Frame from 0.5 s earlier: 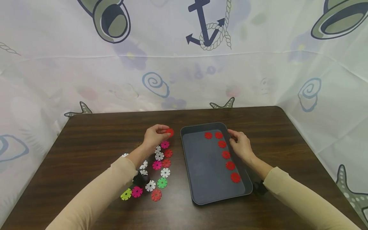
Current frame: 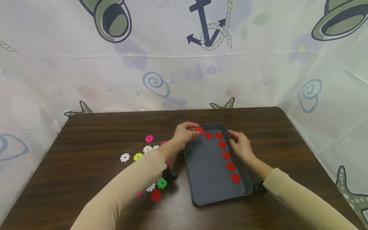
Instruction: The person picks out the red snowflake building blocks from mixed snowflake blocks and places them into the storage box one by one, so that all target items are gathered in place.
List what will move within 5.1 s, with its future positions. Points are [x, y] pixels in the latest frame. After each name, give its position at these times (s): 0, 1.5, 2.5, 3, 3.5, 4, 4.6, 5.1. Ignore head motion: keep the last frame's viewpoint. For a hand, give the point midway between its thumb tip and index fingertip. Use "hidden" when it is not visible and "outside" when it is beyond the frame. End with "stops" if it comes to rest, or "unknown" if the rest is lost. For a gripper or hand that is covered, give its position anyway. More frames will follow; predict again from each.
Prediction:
red snowflake block: [200, 131] [211, 144] stops
left hand: [195, 130] [204, 142] [202, 137] [188, 136] [170, 142] [164, 149] [164, 152] [164, 152]

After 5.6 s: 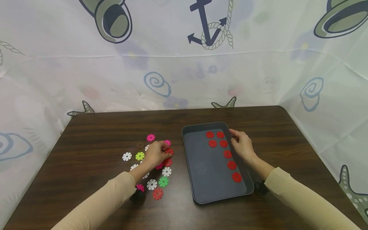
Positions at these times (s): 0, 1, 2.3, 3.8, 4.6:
red snowflake block: [170, 152] [171, 151] [204, 143] [217, 153] [217, 155]
left hand: [165, 151] [168, 151] [200, 142] [211, 151] [208, 146]

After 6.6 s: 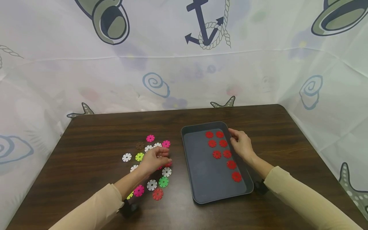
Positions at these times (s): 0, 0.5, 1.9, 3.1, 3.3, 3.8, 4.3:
red snowflake block: [168, 163] [168, 163] [167, 162] [169, 161] [170, 159] [177, 153] [199, 155]
left hand: [165, 156] [163, 160] [164, 162] [166, 162] [166, 160] [173, 153] [196, 154]

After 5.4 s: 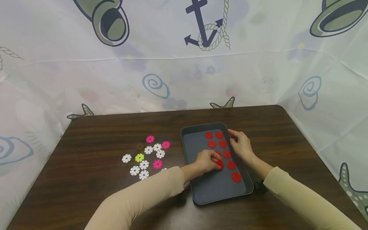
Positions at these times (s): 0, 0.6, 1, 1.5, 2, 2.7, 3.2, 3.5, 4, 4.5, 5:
left hand: [216, 165] [215, 164] [215, 164] [214, 163] [214, 160] [210, 156] [200, 157] [194, 159] [177, 168] [159, 182] [154, 191]

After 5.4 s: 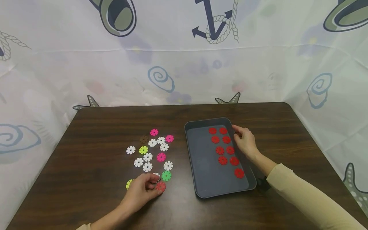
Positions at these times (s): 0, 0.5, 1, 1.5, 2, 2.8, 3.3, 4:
red snowflake block: [161, 187] [162, 186] [162, 187] [163, 188] [165, 187] [172, 176] [195, 164] [223, 168]
left hand: [157, 185] [158, 186] [158, 187] [158, 188] [161, 186] [169, 175] [190, 163] [218, 167]

